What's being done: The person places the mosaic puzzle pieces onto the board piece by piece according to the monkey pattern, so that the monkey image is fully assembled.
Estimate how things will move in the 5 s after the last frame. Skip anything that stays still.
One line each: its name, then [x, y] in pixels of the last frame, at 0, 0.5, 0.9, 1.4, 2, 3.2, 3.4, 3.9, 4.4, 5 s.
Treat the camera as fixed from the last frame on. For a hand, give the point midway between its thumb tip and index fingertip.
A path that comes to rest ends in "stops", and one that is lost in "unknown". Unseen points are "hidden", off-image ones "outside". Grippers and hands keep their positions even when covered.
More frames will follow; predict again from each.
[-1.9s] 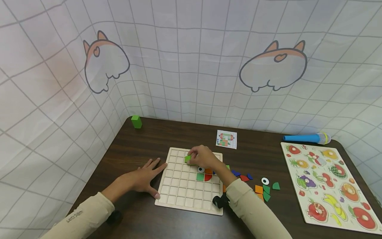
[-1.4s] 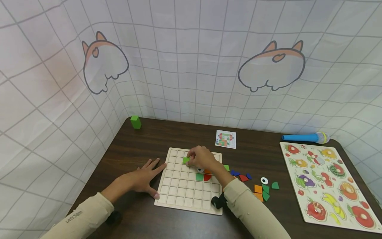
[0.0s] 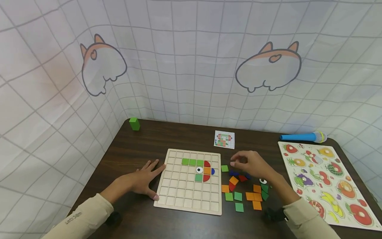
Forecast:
red quarter-circle tile: [242, 178] [242, 178] [241, 177] [241, 177] [242, 177] [231, 168] [225, 167] [214, 165] [202, 160] [183, 161]
right hand: [229, 162] [238, 173] [238, 176] [237, 176] [237, 176] [226, 170] [221, 168] [210, 165] [197, 161] [182, 160]

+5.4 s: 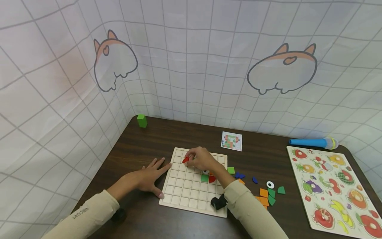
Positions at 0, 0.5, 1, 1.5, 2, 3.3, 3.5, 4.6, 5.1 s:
right hand: [185, 159] [185, 159] [186, 159] [197, 155] [229, 164] [237, 179] stops

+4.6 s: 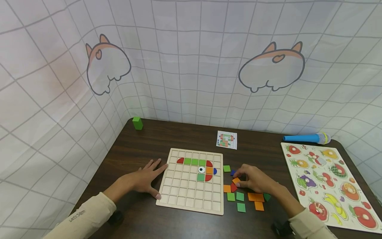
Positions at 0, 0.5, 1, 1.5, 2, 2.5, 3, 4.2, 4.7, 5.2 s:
orange square tile: [236, 181] [237, 181] [240, 178] [221, 170] [200, 167] [188, 166] [183, 165] [179, 167] stops
right hand: [232, 179] [233, 180] [232, 177] [215, 171] [198, 165] [186, 165] [182, 165] [180, 166] [187, 163] [225, 164]

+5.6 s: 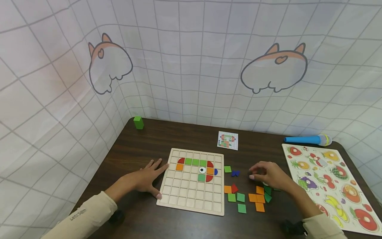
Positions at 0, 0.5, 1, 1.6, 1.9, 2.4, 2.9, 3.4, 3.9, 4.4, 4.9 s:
blue semicircle tile: [251, 177] [251, 177] [250, 177] [246, 174] [240, 172] [223, 168] [196, 164] [177, 164] [175, 165] stops
right hand: [247, 172] [248, 175] [247, 175] [243, 174] [236, 170] [219, 169] [192, 166] [174, 165] stops

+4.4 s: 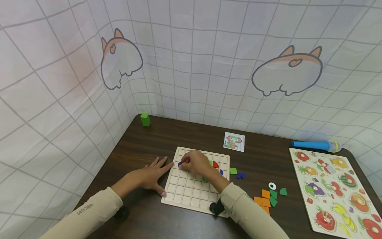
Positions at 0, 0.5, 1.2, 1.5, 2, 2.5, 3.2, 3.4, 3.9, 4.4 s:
right hand: [180, 163] [179, 163] [197, 160] [219, 162] [231, 185] [233, 186] [238, 184] [238, 184] [237, 183] [234, 182]

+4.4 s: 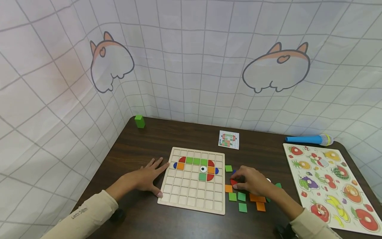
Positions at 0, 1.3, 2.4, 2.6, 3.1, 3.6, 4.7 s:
red quarter-circle tile: [233, 182] [213, 174] [182, 171] [181, 172] stops
right hand: [229, 180] [210, 174] [181, 171] [180, 172] [181, 172] [181, 171] [213, 158]

